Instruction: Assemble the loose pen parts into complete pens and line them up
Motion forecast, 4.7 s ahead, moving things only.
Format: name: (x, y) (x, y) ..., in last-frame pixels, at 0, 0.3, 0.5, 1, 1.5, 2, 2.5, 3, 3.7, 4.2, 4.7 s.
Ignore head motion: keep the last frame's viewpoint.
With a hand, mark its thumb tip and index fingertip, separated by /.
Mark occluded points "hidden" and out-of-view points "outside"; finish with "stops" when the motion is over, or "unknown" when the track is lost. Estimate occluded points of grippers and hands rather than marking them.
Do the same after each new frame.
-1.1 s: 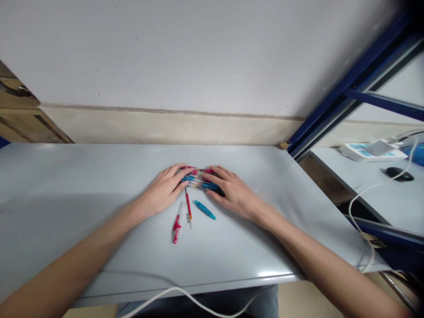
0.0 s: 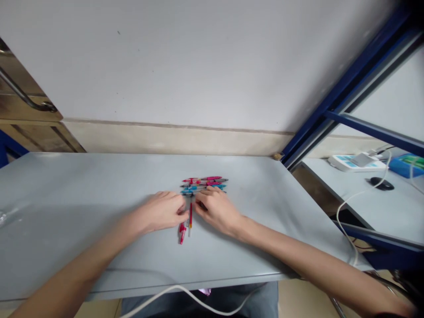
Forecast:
red and clear pen barrel: (182, 229) (174, 204) (174, 204) (174, 204) (182, 203) (189, 203) (189, 196) (192, 193) (190, 194) (180, 189) (175, 188)
red ink refill: (191, 217) (190, 222) (187, 215) (194, 199) (211, 196) (210, 186) (204, 186) (208, 184) (198, 192) hidden hidden
small metal spring: (190, 221) (190, 221) (190, 221) (190, 221) (190, 221) (190, 221) (190, 221) (190, 221) (190, 221) (190, 221) (195, 207)
left hand: (183, 211)/(173, 218) (178, 204)/(172, 210) (177, 202)/(171, 209) (177, 202)/(170, 208) (185, 199)/(180, 203) (197, 198)/(196, 199) (195, 194)/(201, 190) (194, 192)/(197, 192) (194, 195)/(198, 197) (184, 186)/(185, 193) (180, 182)/(180, 190)
right hand: (195, 203)/(200, 208) (189, 206)/(193, 206) (191, 206)/(193, 206) (197, 202)/(199, 206) (205, 187)/(209, 196) (219, 173)/(220, 180) (216, 176)/(214, 182) (219, 174)/(218, 178) (203, 189)/(204, 196) (190, 214)/(185, 211) (183, 227)/(186, 232)

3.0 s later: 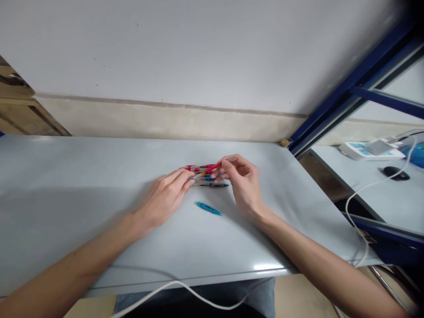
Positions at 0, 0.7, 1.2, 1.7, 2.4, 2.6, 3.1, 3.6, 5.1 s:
red and clear pen barrel: (188, 183) (186, 183) (175, 178) (170, 176) (170, 182) (171, 183) (171, 187) (165, 185) (179, 187)
red ink refill: (207, 172) (196, 181) hidden hidden hidden hidden hidden hidden hidden
small metal spring: (176, 219) (176, 219) (176, 219) (186, 201) (198, 178) (196, 178) hidden hidden hidden
blue pen grip section: (209, 208) (209, 208) (209, 208) (209, 208) (209, 208) (209, 208) (209, 208) hidden (202, 183)
left hand: (191, 181)/(195, 181) (191, 185)/(195, 187) (180, 174)/(181, 182) (176, 170)/(176, 178) (184, 181)/(190, 185) (188, 182)/(192, 184) (195, 186)/(188, 194) (186, 179)/(189, 181) (193, 188)/(195, 178)
right hand: (220, 161)/(219, 165) (201, 179)/(202, 186) (187, 206)/(181, 203) (178, 219)/(182, 224) (203, 178)/(200, 179) (201, 180)/(200, 179) (196, 183)/(196, 190) (200, 204)/(205, 203) (201, 183)/(196, 185)

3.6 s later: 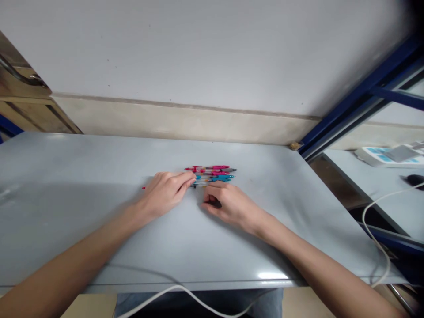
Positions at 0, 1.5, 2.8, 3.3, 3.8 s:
red and clear pen barrel: (171, 185) (185, 187) (191, 182) (191, 184) (192, 180)
left hand: (192, 180)/(195, 182) (199, 190)/(202, 179) (198, 182)/(201, 184) stops
right hand: (206, 205)/(211, 205) (208, 184)/(202, 187) (210, 182)/(204, 176) (209, 179)/(212, 194) (208, 181)/(208, 190)

